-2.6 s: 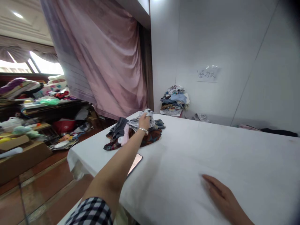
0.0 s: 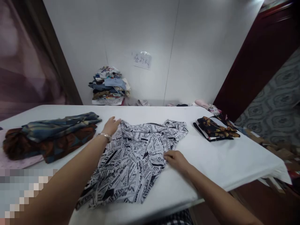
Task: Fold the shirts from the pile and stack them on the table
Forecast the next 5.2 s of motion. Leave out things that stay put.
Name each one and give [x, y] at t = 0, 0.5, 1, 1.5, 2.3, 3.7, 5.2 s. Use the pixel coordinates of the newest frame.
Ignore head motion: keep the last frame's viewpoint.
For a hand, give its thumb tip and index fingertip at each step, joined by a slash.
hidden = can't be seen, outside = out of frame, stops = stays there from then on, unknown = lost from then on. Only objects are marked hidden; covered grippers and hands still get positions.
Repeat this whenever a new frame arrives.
black-and-white newspaper-print shirt: [134, 156] [134, 155] [146, 157] [150, 162] [156, 138] [150, 145] [152, 149]
left hand: [121, 119]/[119, 117] [145, 185]/[146, 184] [164, 197]/[163, 204] unknown
right hand: [166, 157]/[163, 158] [175, 141]/[173, 143] [204, 151]/[202, 149] [175, 128]/[177, 123] [181, 130]/[180, 127] [225, 148]/[221, 148] [206, 152]/[206, 147]

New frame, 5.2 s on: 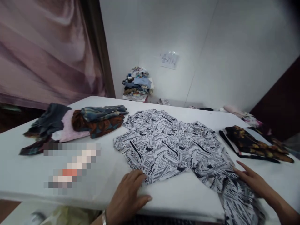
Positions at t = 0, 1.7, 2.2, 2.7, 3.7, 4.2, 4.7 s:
black-and-white newspaper-print shirt: [169, 147] [155, 136] [159, 137] [157, 141] [168, 144] [161, 142] [157, 144]
left hand: [146, 191]/[146, 175] [132, 143]/[126, 135] [126, 144]/[125, 135] [120, 149]/[120, 144] [185, 113]/[183, 114] [134, 128]/[138, 132] [134, 148]/[135, 138]
right hand: [233, 168]/[234, 161] [211, 138]/[211, 136] [223, 145]/[226, 151] [216, 154]/[210, 149] [210, 153]/[206, 148] [210, 154]/[205, 151] [197, 141]/[196, 137]

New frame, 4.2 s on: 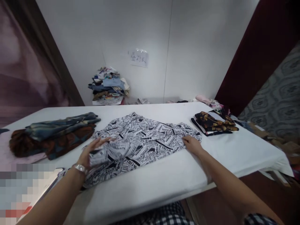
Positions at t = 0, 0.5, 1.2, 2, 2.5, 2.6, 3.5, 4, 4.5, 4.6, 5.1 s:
black-and-white newspaper-print shirt: [138, 142] [135, 145] [136, 145] [139, 144] [140, 149] [140, 152] [143, 152] [141, 150] [143, 150] stops
left hand: [103, 137]/[111, 139] [110, 157]/[110, 145] [101, 157]/[101, 150] [98, 176]/[114, 166] [101, 187]/[117, 177] [103, 190]/[116, 173] [112, 117]/[112, 118] [112, 102]/[114, 102] [146, 104]/[149, 102] [138, 111]/[137, 107] [118, 123]/[119, 124]
right hand: [184, 141]/[181, 139] [173, 133]/[172, 129] [183, 141]/[184, 143] [188, 146]/[181, 144] [198, 150]/[188, 149] [196, 148]/[186, 147] [165, 121]/[165, 123] [169, 114]/[168, 116] [145, 105]/[146, 107] [151, 101]/[150, 103] [163, 95]/[159, 97]

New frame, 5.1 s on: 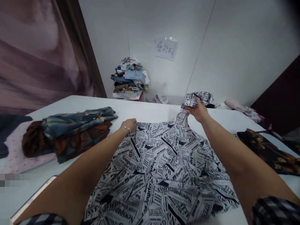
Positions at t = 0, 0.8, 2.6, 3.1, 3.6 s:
black-and-white newspaper-print shirt: [162, 170] [167, 186] [151, 179] [156, 182] [158, 180]
left hand: [136, 124]/[137, 124] [125, 192]/[130, 195] unknown
right hand: [197, 98]/[191, 100] [277, 194]/[269, 179] [223, 157]/[216, 153] [223, 155]/[217, 152] [219, 147]/[217, 147]

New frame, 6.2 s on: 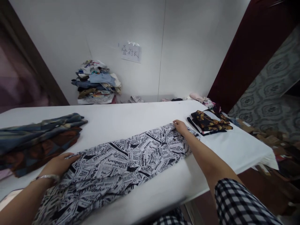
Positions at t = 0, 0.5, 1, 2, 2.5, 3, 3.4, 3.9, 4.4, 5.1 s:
black-and-white newspaper-print shirt: [127, 164] [129, 162] [137, 159] [157, 151] [166, 150] [163, 150] [161, 151] [157, 152] stops
right hand: [174, 125]/[172, 123] [165, 135]/[163, 129] [164, 141]/[162, 137] [140, 163]/[137, 155] [149, 146]/[145, 141] [152, 141]/[149, 138] [152, 143]/[149, 139] [143, 137]/[140, 133] [154, 146]/[148, 148] [144, 144]/[142, 145]

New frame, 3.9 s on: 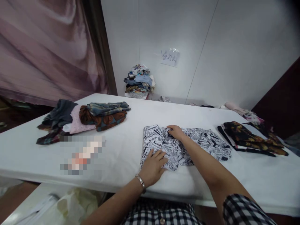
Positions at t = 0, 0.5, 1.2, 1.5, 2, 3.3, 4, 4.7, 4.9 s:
black-and-white newspaper-print shirt: [180, 146] [180, 146] [180, 148] [180, 148] [180, 146] [194, 144] [194, 142] [193, 145] [193, 145]
left hand: [168, 170]/[170, 161] [169, 155]/[167, 149] [159, 132]/[161, 133] [154, 129]/[154, 127] [150, 142]/[145, 137] [174, 139]/[174, 139] [185, 161]/[187, 159] [185, 138]/[183, 131] [186, 141]/[183, 134]
right hand: [170, 130]/[167, 127] [179, 140]/[173, 140] [169, 137]/[167, 138] [170, 136]/[167, 137] [175, 164]/[171, 162] [196, 150]/[195, 144] [197, 155]/[195, 143] [199, 146]/[198, 138] [200, 147]/[198, 138]

